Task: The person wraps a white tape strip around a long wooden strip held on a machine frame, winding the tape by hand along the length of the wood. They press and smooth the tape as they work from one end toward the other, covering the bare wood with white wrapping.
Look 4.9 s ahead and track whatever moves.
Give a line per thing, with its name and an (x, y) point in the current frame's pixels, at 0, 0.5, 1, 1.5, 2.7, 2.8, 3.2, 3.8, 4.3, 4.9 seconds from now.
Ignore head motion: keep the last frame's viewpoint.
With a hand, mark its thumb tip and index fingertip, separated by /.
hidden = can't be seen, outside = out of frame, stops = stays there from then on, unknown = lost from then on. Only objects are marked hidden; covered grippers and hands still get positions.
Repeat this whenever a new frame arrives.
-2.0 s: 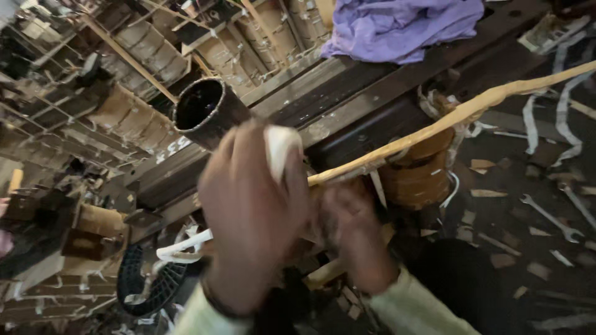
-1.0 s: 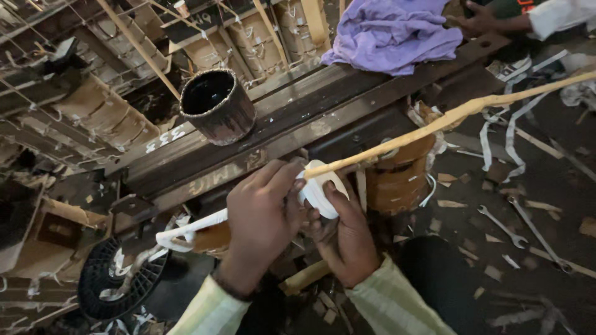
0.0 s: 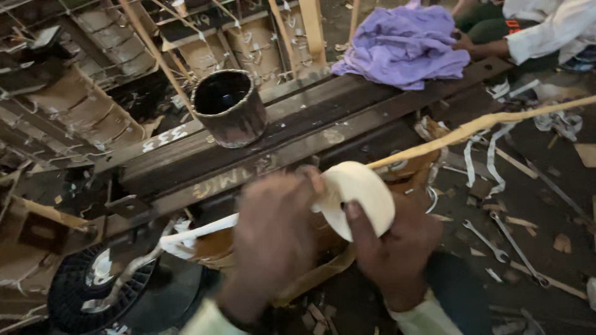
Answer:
white tape roll: (355, 201) (337, 136) (340, 154) (344, 210) (362, 173) (368, 167) (347, 118) (346, 176) (385, 204) (378, 134)
left hand: (317, 190)/(325, 169) (343, 162)/(320, 156) (343, 142)/(322, 158) (331, 188)/(332, 172) (377, 200)/(339, 162) (375, 187)/(337, 151) (364, 118)/(332, 130) (349, 131)/(313, 157) (337, 191)/(333, 183) (379, 162)/(359, 140)
right hand: (355, 203)/(359, 195) (387, 201)/(380, 210) (331, 173)/(354, 140) (335, 217)/(349, 200) (348, 137)/(360, 139) (344, 143)/(354, 124) (405, 173)/(407, 166) (350, 188)/(359, 159) (376, 195)/(394, 183) (423, 103)/(414, 123)

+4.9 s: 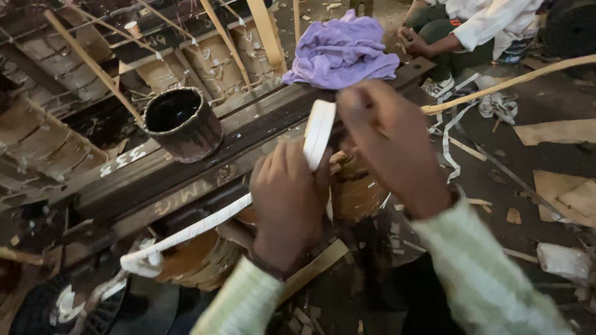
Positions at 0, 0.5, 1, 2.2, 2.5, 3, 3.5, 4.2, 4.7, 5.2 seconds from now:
white tape roll: (319, 135) (315, 161) (325, 193) (361, 183) (364, 170) (329, 118) (317, 147) (352, 190) (363, 168) (332, 125)
left hand: (322, 159)/(304, 142) (319, 146)/(297, 159) (309, 179)/(309, 166) (317, 172)/(309, 155) (333, 179)/(319, 146) (344, 132)/(317, 143) (326, 128)/(321, 152) (326, 171)/(317, 172) (340, 178)/(333, 150) (344, 119)/(314, 131)
right hand: (349, 104)/(348, 123) (312, 182)/(329, 146) (322, 197)/(329, 177) (357, 167)/(362, 160) (354, 140)/(368, 142) (381, 152)/(379, 153) (321, 164)/(334, 133) (347, 187)/(358, 176) (355, 131)/(362, 126) (343, 174)/(361, 152)

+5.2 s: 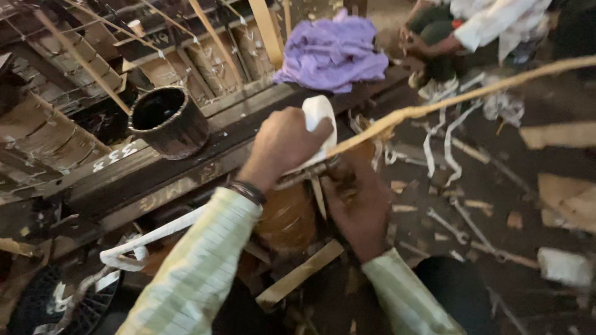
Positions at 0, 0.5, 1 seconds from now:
white tape roll: (319, 126) (325, 160) (342, 186)
left hand: (330, 120)/(302, 131) (314, 129)/(294, 149) (313, 174)/(311, 170)
right hand: (327, 175)/(346, 154) (320, 172)/(329, 145) (336, 188)/(352, 174)

